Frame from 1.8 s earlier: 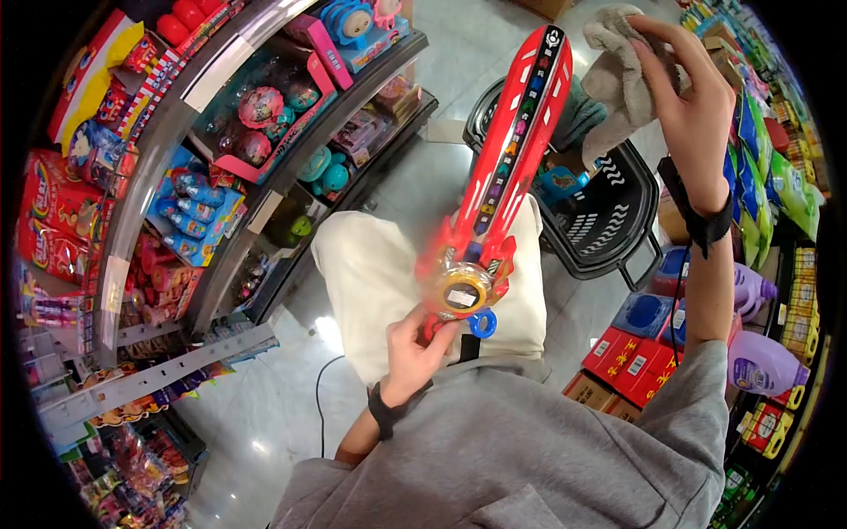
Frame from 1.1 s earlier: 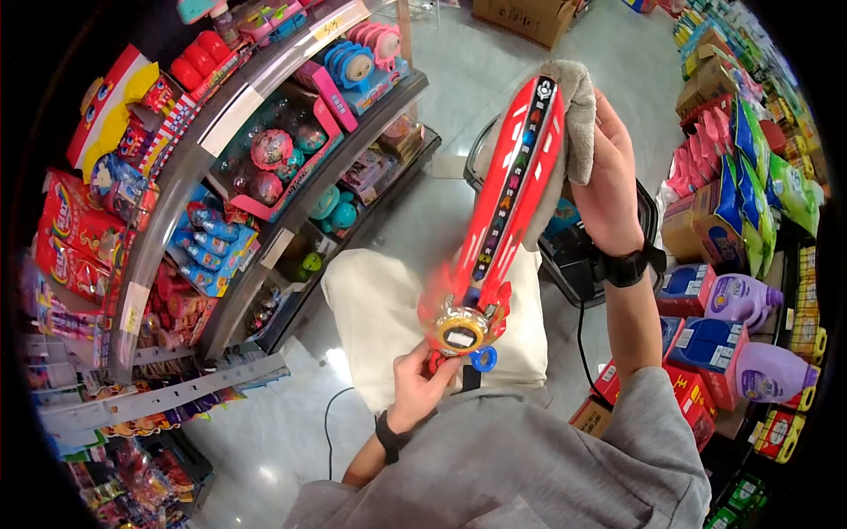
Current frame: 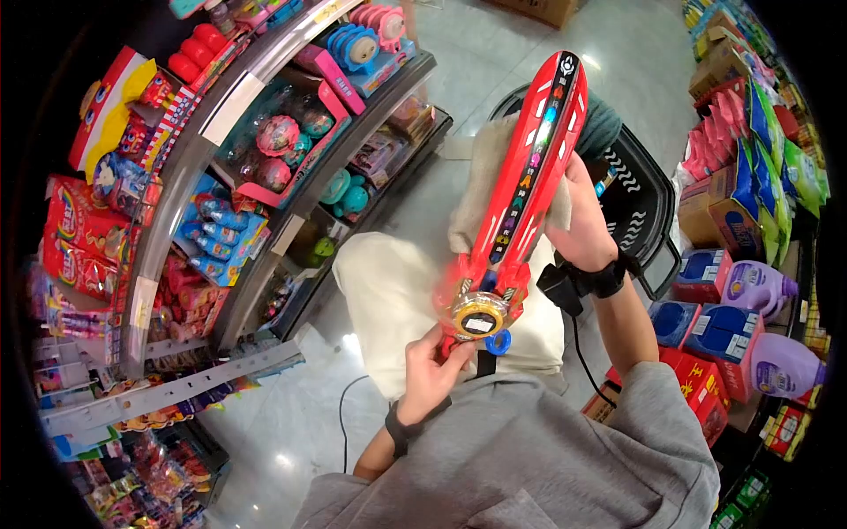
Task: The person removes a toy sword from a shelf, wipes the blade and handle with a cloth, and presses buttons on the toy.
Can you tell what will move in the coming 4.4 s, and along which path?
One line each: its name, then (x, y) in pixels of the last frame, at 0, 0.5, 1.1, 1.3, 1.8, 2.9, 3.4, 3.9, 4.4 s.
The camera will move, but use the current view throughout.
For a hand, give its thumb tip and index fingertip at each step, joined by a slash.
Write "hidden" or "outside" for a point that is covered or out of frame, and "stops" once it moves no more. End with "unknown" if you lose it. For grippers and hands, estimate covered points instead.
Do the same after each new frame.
red toy sword: (510, 225) (488, 212) (481, 205) (482, 207) (481, 211) (477, 226) (477, 236) (487, 249) (495, 256)
gray cleaning cloth: (482, 179) (449, 216) (487, 210) (499, 208) (527, 204) (499, 243) (506, 252) (518, 274) (533, 275)
left hand: (467, 341)/(467, 336) (460, 338)/(460, 327) (460, 331)/(459, 327) (460, 330)/(459, 329) (459, 332)/(458, 327) (457, 330)/(450, 338) (457, 338)/(454, 330) (455, 346)/(450, 340) (453, 353)/(450, 341)
right hand: (540, 164)/(520, 138) (488, 219)/(470, 192) (471, 265)/(456, 230) (471, 258)/(459, 227) (527, 191)/(513, 159) (497, 279)/(503, 249) (492, 296)/(511, 249) (501, 314)/(517, 288) (525, 300)/(538, 270)

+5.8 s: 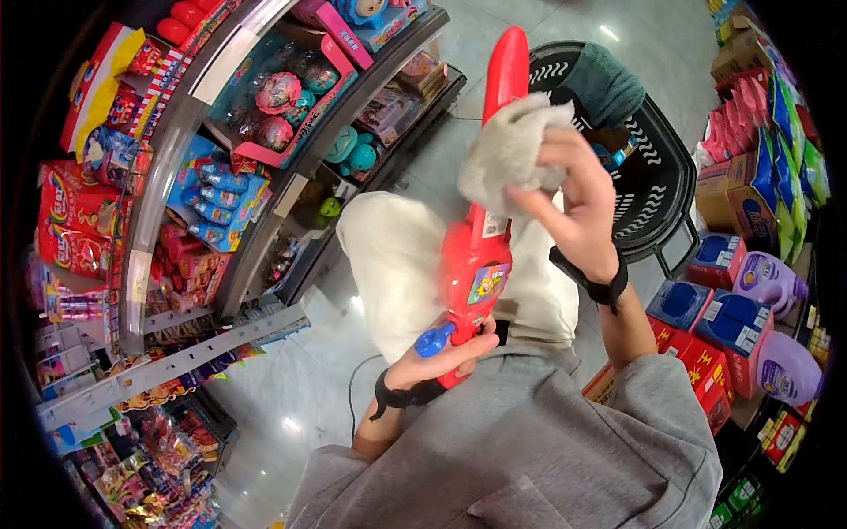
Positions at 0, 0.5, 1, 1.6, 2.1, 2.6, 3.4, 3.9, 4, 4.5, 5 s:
red toy sword: (486, 220) (491, 232) (457, 224) (466, 237) (453, 233) (447, 234) (430, 235) (436, 217) (430, 212) (425, 190) (433, 174)
gray cleaning cloth: (511, 152) (502, 206) (477, 248) (482, 197) (477, 202) (466, 208) (458, 231) (494, 200) (503, 188) (499, 202) (522, 180)
left hand: (497, 345)/(487, 337) (489, 337)/(490, 338) (486, 328)/(479, 328) (480, 339)/(477, 339) (482, 334)/(486, 334) (480, 329)/(483, 332) (473, 313)/(476, 318) (481, 310)/(474, 314) (476, 303)/(470, 305) (469, 297)/(455, 275) (453, 291)/(453, 275)
right hand: (516, 196)/(527, 160) (499, 263)/(496, 235) (483, 304)/(475, 281) (491, 213)/(497, 187) (489, 221)/(495, 200) (481, 238)/(485, 216) (473, 301)/(470, 283) (511, 224)/(514, 201) (535, 215)/(537, 189) (523, 236)/(525, 210) (541, 212)/(544, 186)

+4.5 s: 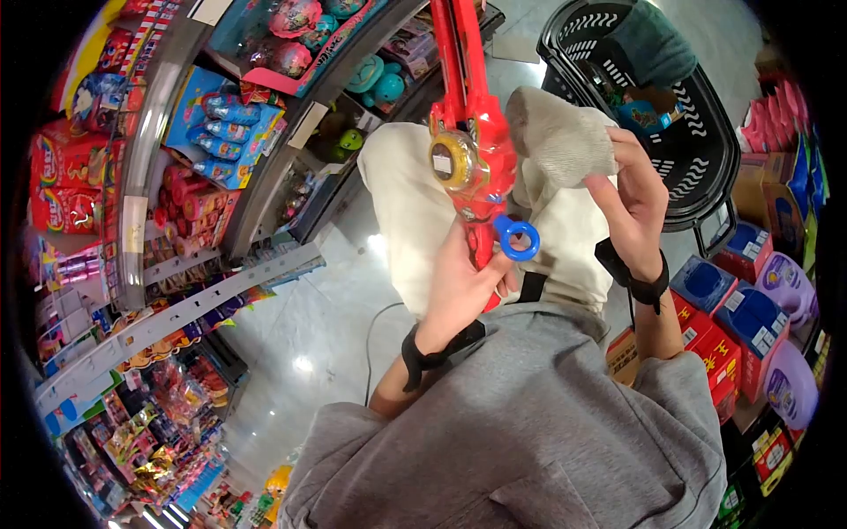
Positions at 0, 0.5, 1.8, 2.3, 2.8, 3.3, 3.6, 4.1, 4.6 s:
red toy sword: (468, 116) (480, 98) (529, 115) (562, 135) (538, 128) (518, 106) (546, 110) (540, 118) (558, 125)
gray cleaning cloth: (561, 138) (590, 116) (538, 161) (597, 139) (564, 169) (527, 206) (560, 202) (584, 167) (596, 176)
left hand: (513, 245)/(497, 218) (496, 236)/(495, 218) (516, 258)/(496, 206) (527, 265)/(512, 211) (517, 265)/(511, 215) (528, 282)/(510, 240) (530, 283)/(527, 245) (523, 287)/(521, 245) (533, 286)/(530, 255)
right hand: (586, 182)/(591, 151) (609, 157)/(616, 128) (548, 184)/(558, 157) (601, 133)/(612, 112) (564, 214)/(576, 190) (508, 302)/(506, 275) (538, 272)/(536, 248) (577, 221)/(596, 198) (571, 226)/(591, 200)

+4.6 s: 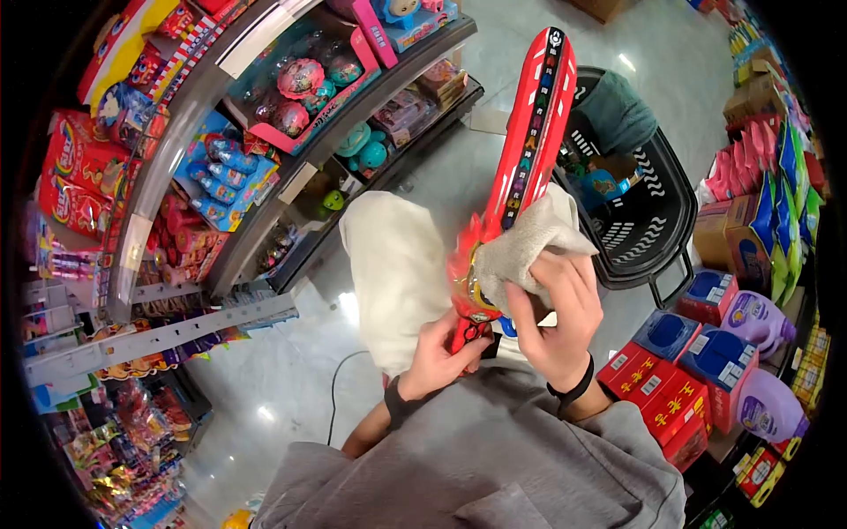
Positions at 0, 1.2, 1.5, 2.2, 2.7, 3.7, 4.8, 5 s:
red toy sword: (512, 202) (512, 220) (515, 222) (541, 229) (557, 242) (532, 248) (535, 267) (536, 270)
gray cleaning cloth: (531, 246) (529, 287) (530, 288) (621, 232) (703, 135) (655, 154) (621, 129) (632, 133)
left hand: (486, 339)/(484, 313) (486, 345)/(479, 332) (483, 347)/(478, 332) (486, 356)/(484, 341) (486, 361)/(486, 340) (469, 375)/(468, 361) (470, 382)/(473, 361) (467, 382)/(469, 366)
right hand: (511, 286)/(524, 265) (512, 330)/(526, 315) (522, 323)/(537, 309) (585, 264)/(623, 242) (694, 161)/(726, 140) (631, 241)/(635, 228) (688, 166)/(677, 124) (697, 176)/(685, 128)

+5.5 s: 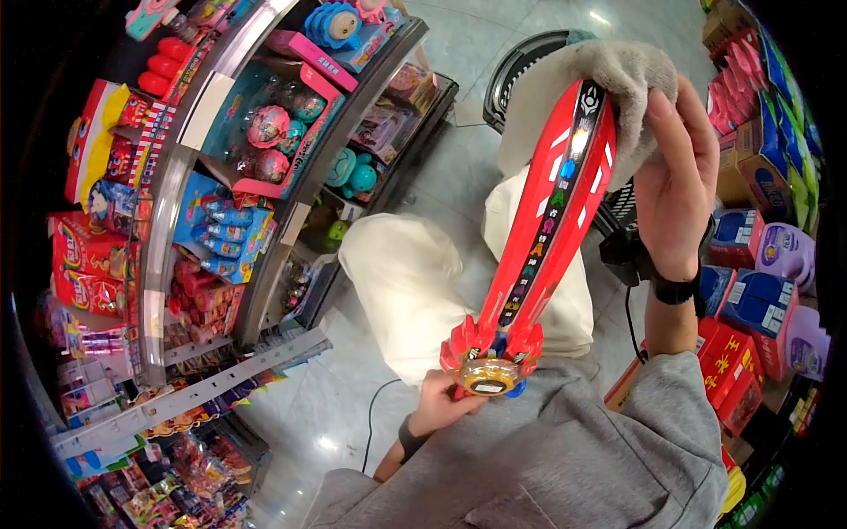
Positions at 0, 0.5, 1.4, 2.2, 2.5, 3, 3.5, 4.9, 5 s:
red toy sword: (532, 262) (533, 258) (488, 233) (488, 235) (498, 237) (505, 240) (492, 243) (531, 277) (524, 267)
gray cleaning cloth: (602, 86) (657, 111) (527, 263) (515, 277) (532, 267) (559, 249) (528, 277) (655, 229) (642, 232)
left hand: (486, 393)/(484, 377) (486, 390)/(483, 378) (478, 372)/(474, 365) (478, 372)/(473, 364) (479, 374)/(475, 365) (482, 376)/(477, 364) (480, 367)/(475, 356) (462, 346)/(450, 317) (460, 342)/(448, 315)
right hand: (665, 112)/(636, 62) (704, 148)/(699, 95) (526, 315)/(533, 292) (519, 319)/(525, 300) (529, 303)/(541, 281) (552, 292)/(566, 271) (534, 320)/(541, 302) (680, 245)/(681, 227) (646, 261)/(649, 243)

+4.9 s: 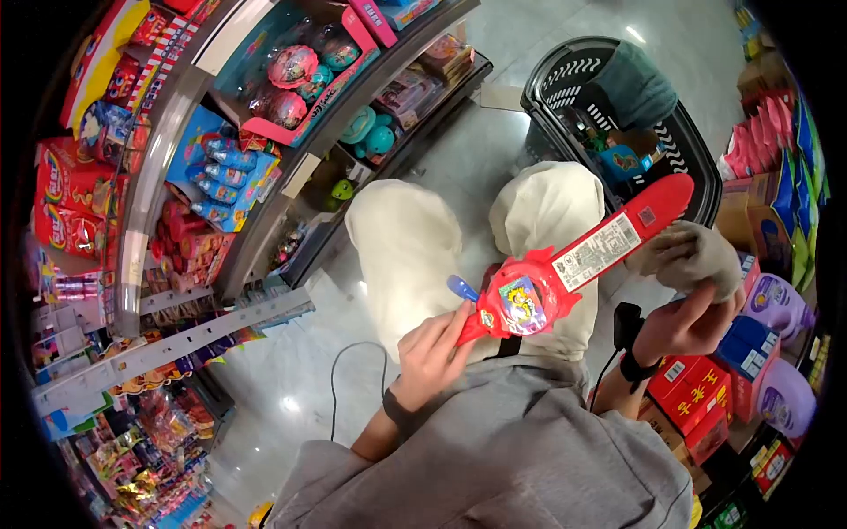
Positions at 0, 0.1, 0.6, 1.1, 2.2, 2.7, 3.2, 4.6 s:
red toy sword: (556, 276) (552, 264) (512, 234) (537, 249) (504, 239) (467, 228) (246, 196) (103, 327)
gray cleaning cloth: (690, 258) (683, 258) (509, 303) (507, 283) (527, 242) (580, 111) (451, 116) (420, 441)
left hand: (472, 335)/(467, 303) (470, 330)/(466, 301) (444, 318)/(433, 293) (451, 326)/(445, 303) (446, 317)/(440, 293) (401, 322)/(387, 302) (313, 333)/(284, 310) (342, 478)/(308, 436)
right hand: (710, 279)/(712, 262) (683, 288)/(686, 270) (485, 364)/(483, 356) (499, 322)/(497, 308) (523, 280)/(524, 271) (591, 103)/(602, 101) (467, 99)/(466, 112) (362, 450)/(353, 411)

